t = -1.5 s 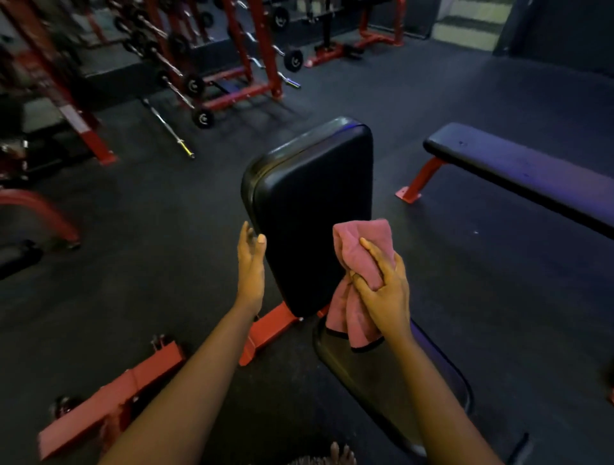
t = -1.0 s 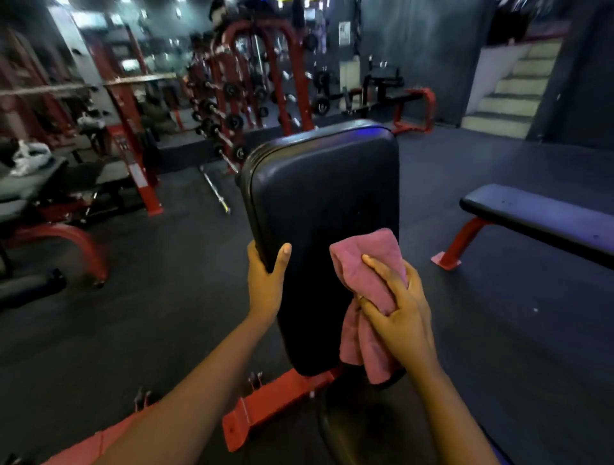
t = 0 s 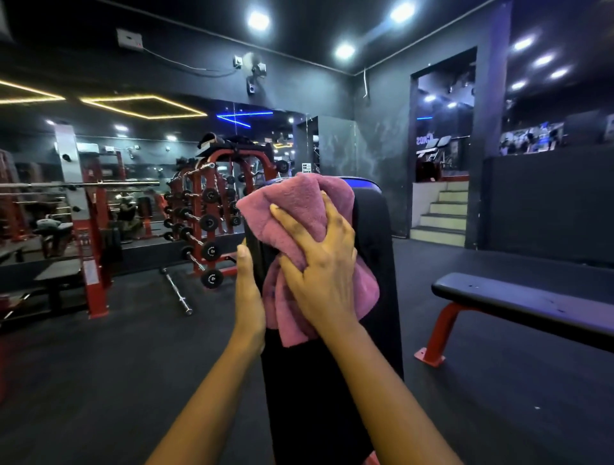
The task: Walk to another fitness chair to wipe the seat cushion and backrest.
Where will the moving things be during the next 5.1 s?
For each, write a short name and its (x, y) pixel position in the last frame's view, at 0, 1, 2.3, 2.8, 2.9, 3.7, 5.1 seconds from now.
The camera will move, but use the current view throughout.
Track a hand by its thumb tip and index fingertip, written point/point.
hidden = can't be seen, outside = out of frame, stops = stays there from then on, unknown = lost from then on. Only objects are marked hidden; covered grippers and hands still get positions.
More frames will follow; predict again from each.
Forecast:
pink cleaning cloth: (305, 244) (313, 315) (314, 445) (403, 403) (405, 403) (337, 229) (398, 266)
left hand: (257, 239)/(280, 232) (268, 247)/(257, 228) (289, 374)/(259, 334) (304, 392)/(261, 346) (303, 392)/(262, 345) (263, 244)/(241, 212) (359, 312)/(350, 280)
right hand: (284, 245)/(286, 197) (308, 308)/(317, 274) (307, 437)/(317, 405) (397, 383)/(394, 381) (403, 385)/(399, 381) (335, 223)/(333, 185) (391, 253)/(400, 235)

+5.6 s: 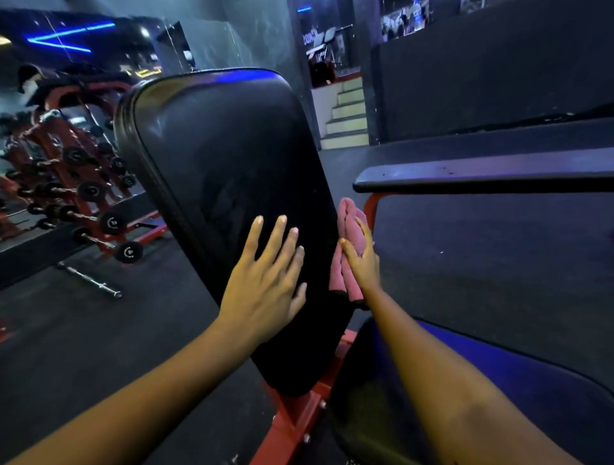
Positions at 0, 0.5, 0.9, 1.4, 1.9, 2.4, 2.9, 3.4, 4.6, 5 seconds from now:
pink cleaning cloth: (349, 247) (361, 293) (357, 314) (314, 403) (287, 337) (288, 371) (177, 176) (255, 104) (451, 378) (455, 379)
left hand: (302, 281)/(291, 243) (300, 313)/(298, 286) (289, 338)/(285, 297) (225, 345)/(255, 324) (187, 365)/(226, 331) (181, 363)/(204, 338) (123, 235)/(167, 207) (151, 160)/(143, 158) (423, 392)/(400, 358) (422, 388)/(400, 371)
right hand: (342, 236)/(352, 215) (359, 277)/(370, 273) (344, 313)/(367, 293) (297, 415)/(303, 367) (272, 368)/(240, 358) (281, 398)/(243, 389) (134, 173)/(109, 156) (249, 105)/(234, 64) (422, 401)/(408, 366) (423, 390)/(411, 369)

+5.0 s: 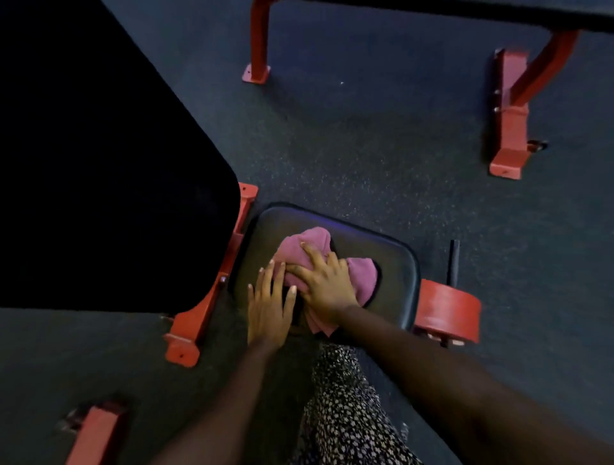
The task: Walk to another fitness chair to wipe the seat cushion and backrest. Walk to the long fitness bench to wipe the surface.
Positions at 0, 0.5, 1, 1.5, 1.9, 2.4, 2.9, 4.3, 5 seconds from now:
pink cleaning cloth: (319, 268) (402, 436) outside outside outside outside outside outside outside
left hand: (294, 284)/(280, 264) (317, 436)/(317, 400) outside outside outside outside outside outside outside
right hand: (295, 283)/(289, 264) (389, 440)/(386, 380) outside outside outside outside outside outside outside

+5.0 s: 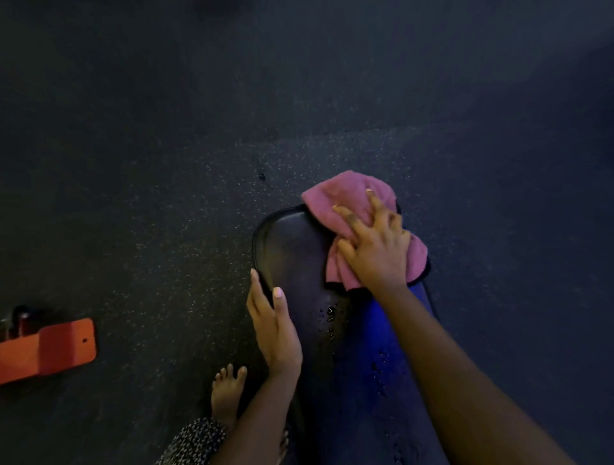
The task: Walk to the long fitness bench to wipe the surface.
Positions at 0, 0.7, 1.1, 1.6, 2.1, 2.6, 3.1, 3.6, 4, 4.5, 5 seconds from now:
pink cleaning cloth: (361, 225) (309, 377) (410, 350) (404, 414) outside outside outside outside outside outside outside
left hand: (275, 289)/(250, 267) (305, 288)/(304, 247) (344, 310)/(361, 280) (350, 334)/(373, 304) (352, 397)/(377, 361) outside/(416, 464) outside outside outside outside outside
right hand: (342, 238)/(341, 208) (268, 400)/(273, 358) (396, 347)/(412, 322) (378, 406)/(402, 379) outside/(389, 457) outside outside outside outside outside outside

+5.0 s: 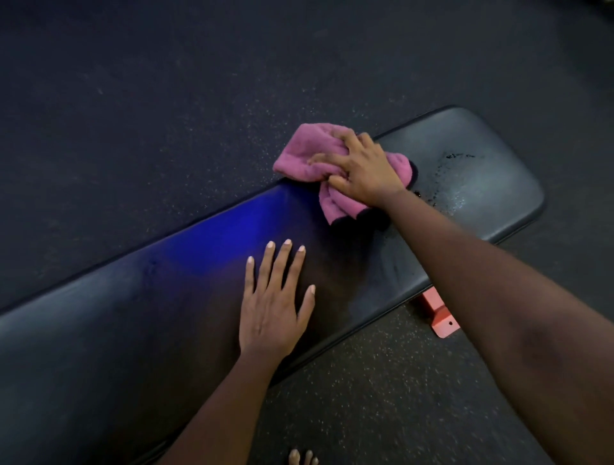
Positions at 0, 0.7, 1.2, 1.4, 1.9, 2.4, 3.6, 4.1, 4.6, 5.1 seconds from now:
pink cleaning cloth: (338, 170) (435, 261) (442, 126) (448, 121) (516, 212) (470, 113) (443, 282) (291, 381) (289, 378) outside
left hand: (309, 284)/(295, 247) (309, 286)/(294, 247) (411, 219)/(396, 188) (409, 223)/(397, 190) (420, 216)/(404, 187) (478, 196)/(467, 168) (344, 264)/(344, 231) (216, 354)/(229, 307) (143, 415)/(160, 359) outside/(43, 402)
right hand: (331, 174)/(317, 160) (427, 270)/(409, 247) (439, 127)/(419, 118) (445, 122)/(425, 115) (511, 224)/(491, 205) (468, 115)/(461, 93) (424, 275)/(470, 271) (264, 379)/(321, 355) (292, 360)/(343, 360) (124, 460)/(191, 452)

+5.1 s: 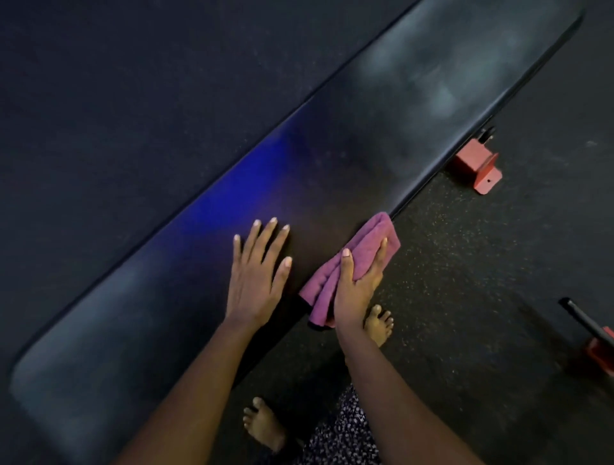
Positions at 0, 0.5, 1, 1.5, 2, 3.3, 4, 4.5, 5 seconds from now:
pink cleaning cloth: (351, 267) (213, 400) (163, 461) outside outside (68, 308) (234, 162) (255, 138) (276, 127)
left hand: (279, 266)/(273, 231) (163, 364)/(162, 324) (40, 458)/(30, 431) outside/(44, 443) outside (42, 409)/(7, 405) (264, 219)/(236, 198) (283, 203)/(254, 179) (291, 182)/(266, 163)
right hand: (342, 254)/(382, 241) (198, 388)/(253, 363) (136, 455)/(192, 417) outside outside (32, 330)/(20, 313) (216, 169)/(202, 154) (232, 160)/(213, 150) (255, 141)/(242, 129)

